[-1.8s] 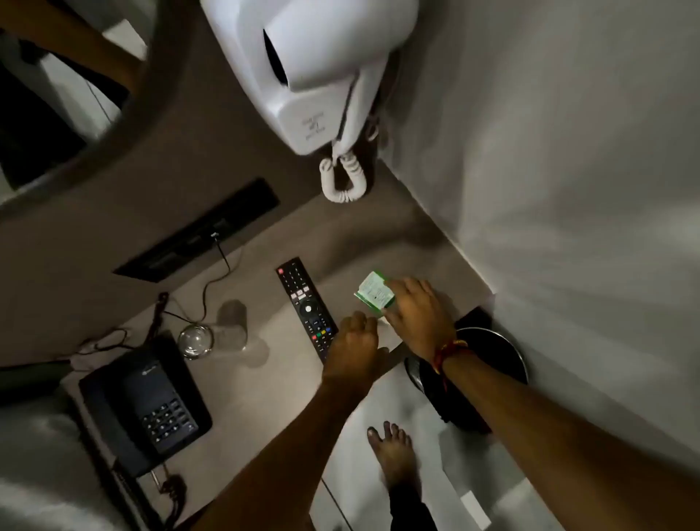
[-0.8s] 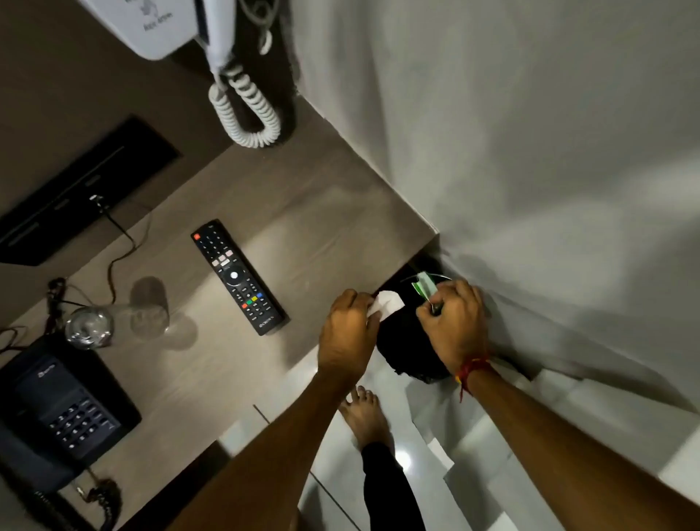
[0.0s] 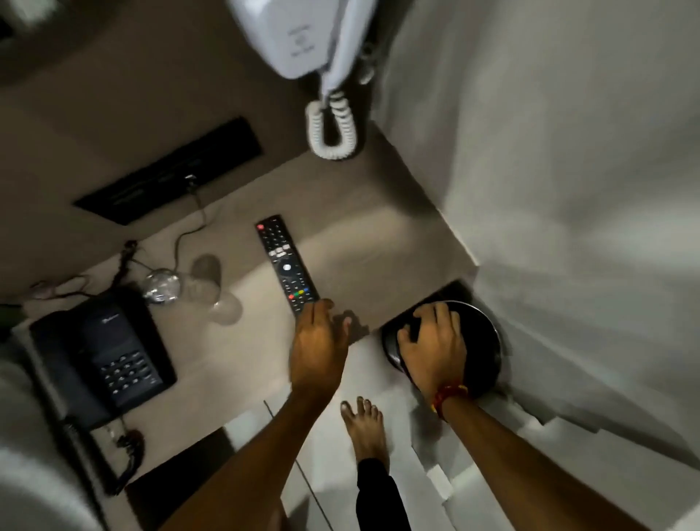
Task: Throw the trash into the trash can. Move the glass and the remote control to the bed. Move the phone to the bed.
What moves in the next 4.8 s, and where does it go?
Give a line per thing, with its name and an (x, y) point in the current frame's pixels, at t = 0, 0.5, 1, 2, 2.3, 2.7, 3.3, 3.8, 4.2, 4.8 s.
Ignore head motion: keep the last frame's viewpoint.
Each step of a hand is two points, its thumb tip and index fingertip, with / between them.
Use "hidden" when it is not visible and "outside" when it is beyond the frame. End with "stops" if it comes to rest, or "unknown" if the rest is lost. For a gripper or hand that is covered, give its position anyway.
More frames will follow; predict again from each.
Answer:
black remote control: (288, 268) (289, 270) (242, 286) outside stops
clear drinking glass: (178, 288) (178, 288) (138, 324) outside outside outside stops
black corded desk phone: (103, 356) (103, 356) (103, 356) (103, 356) (103, 356) (103, 356) (115, 350) outside outside outside
left hand: (347, 318)/(331, 305) (207, 297)/(149, 291) (157, 328)/(113, 320) outside outside outside (51, 379)/(69, 377) outside outside outside
right hand: (407, 333)/(417, 326) (265, 279)/(295, 253) (212, 303)/(243, 285) outside outside outside (94, 356)/(113, 349) outside outside outside

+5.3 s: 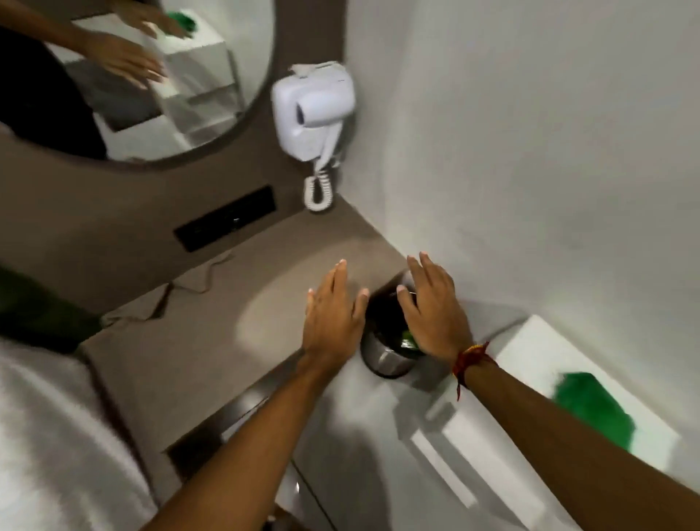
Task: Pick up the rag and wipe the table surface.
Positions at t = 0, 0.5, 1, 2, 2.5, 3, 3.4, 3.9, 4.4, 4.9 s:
green rag: (594, 407) (594, 407) (584, 400) (187, 351) (165, 375) (161, 321) (215, 332) (255, 314) (266, 270) (292, 240)
left hand: (362, 287)/(340, 259) (581, 402)/(549, 376) (558, 383)/(561, 382) (173, 367)/(167, 362) (146, 402)/(146, 394) (170, 390)/(145, 386) (187, 371)/(152, 372) (222, 339)/(188, 338) (243, 329)/(207, 325) (259, 326)/(223, 319)
right hand: (402, 287)/(411, 257) (634, 414)/(642, 400) (601, 413)/(602, 396) (194, 340)/(203, 314) (169, 383)/(162, 355) (163, 346)/(148, 329) (220, 357)/(199, 346) (258, 339)/(238, 323) (260, 289)/(254, 272) (290, 256)/(280, 241)

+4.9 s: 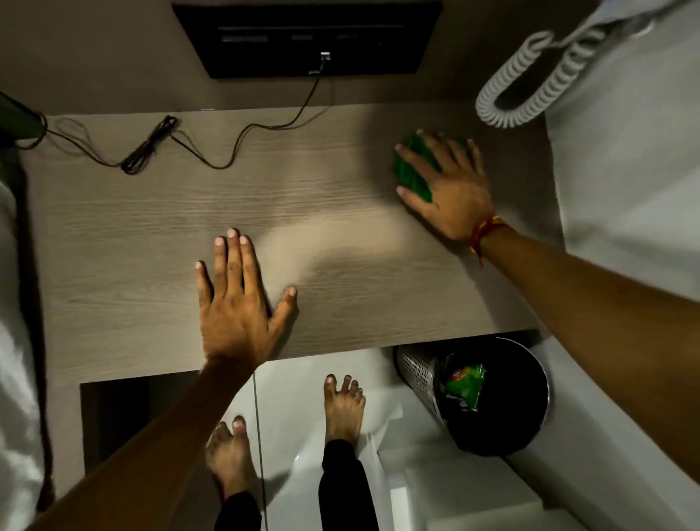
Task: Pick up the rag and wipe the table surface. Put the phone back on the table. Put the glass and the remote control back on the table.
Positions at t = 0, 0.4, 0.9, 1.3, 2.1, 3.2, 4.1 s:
black corded desk phone: outside outside outside outside outside (139, 219) (119, 221)
green rag: (424, 168) (440, 276) (242, 333) (235, 336) stops
left hand: (286, 284)/(238, 240) (286, 283)/(239, 240) (176, 328)/(169, 287) outside outside (74, 217)/(38, 200) unknown
right hand: (401, 191)/(402, 151) (410, 290)/(416, 248) (206, 356)/(203, 311) (43, 332)/(76, 268) outside (105, 215)/(166, 178) outside

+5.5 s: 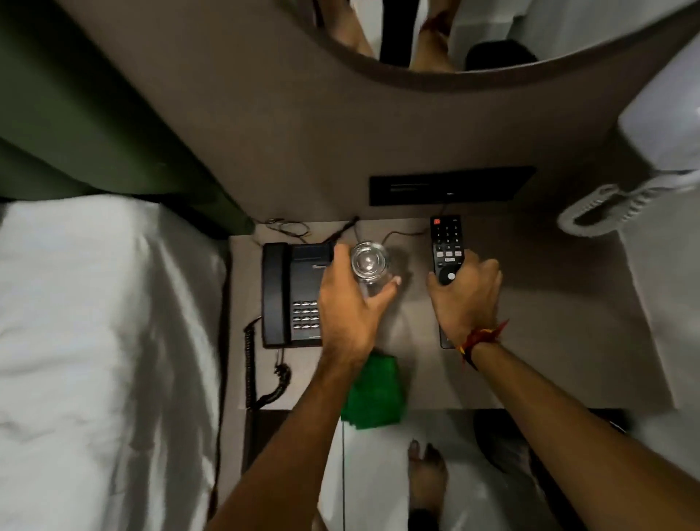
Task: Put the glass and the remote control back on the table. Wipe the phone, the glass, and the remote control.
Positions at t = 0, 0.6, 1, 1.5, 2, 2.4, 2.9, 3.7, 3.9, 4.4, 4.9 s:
black remote control: (451, 278) (469, 277) stops
clear drinking glass: (371, 266) (409, 261) (411, 263) (411, 263) (411, 263) (411, 263) (411, 263) (411, 263) (411, 263) (404, 284) (404, 274)
green rag: (374, 391) (374, 391) (374, 391) (362, 386) (272, 249) (265, 315) (307, 240) (399, 323) (479, 303) (413, 248) (444, 236)
left hand: (402, 278)/(362, 250) (430, 276)/(394, 247) (371, 303)/(330, 278) (297, 394)/(267, 363) (286, 394)/(265, 362) (287, 392)/(267, 363) (288, 391)/(267, 362) (355, 357)/(331, 324) (426, 296)/(375, 263) (397, 262)/(407, 256) (409, 281)/(410, 273)
right hand: (432, 274)/(459, 261) (454, 273)/(482, 264) (424, 305)/(450, 285) (372, 392)/(388, 377) (289, 264)/(291, 232) (281, 346)/(244, 324) (322, 258)/(313, 221) (406, 316)/(401, 304) (485, 292)/(480, 279) (435, 278)/(402, 244) (447, 249)/(446, 223)

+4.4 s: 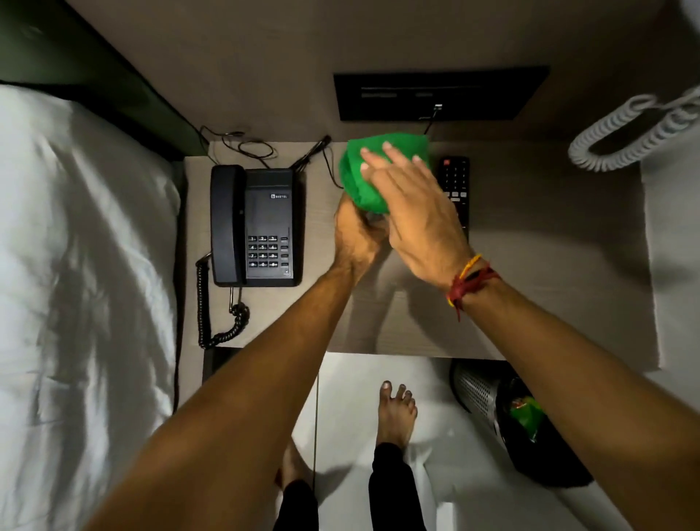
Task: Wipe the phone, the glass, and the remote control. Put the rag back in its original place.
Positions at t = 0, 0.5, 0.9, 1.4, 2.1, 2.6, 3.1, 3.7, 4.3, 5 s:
black remote control: (456, 203) (456, 203) (456, 203) (456, 203) (456, 203) (466, 218) (448, 206) (470, 230) (464, 244) (604, 483)
clear drinking glass: (374, 218) (370, 204) (328, 188) (346, 184) (355, 217) stops
green rag: (381, 170) (419, 154) (416, 233) (441, 224) (498, 231) (529, 212) (461, 240) (484, 220) (603, 321) outside
left hand: (367, 192)/(380, 185) (377, 213)/(378, 203) (339, 185)/(345, 186) (380, 213)/(360, 192) (428, 245)/(424, 232) (447, 219)/(464, 220) (432, 205)/(451, 223) (460, 224)/(482, 227) (454, 233)/(430, 240) outside
right hand: (406, 210)/(369, 166) (422, 173)/(425, 139) (425, 234)/(426, 210) (464, 230)/(455, 216) (499, 223)/(509, 202) (536, 207)/(547, 177) (473, 278)/(449, 245) (490, 250)/(486, 217) (637, 333)/(624, 308) outside

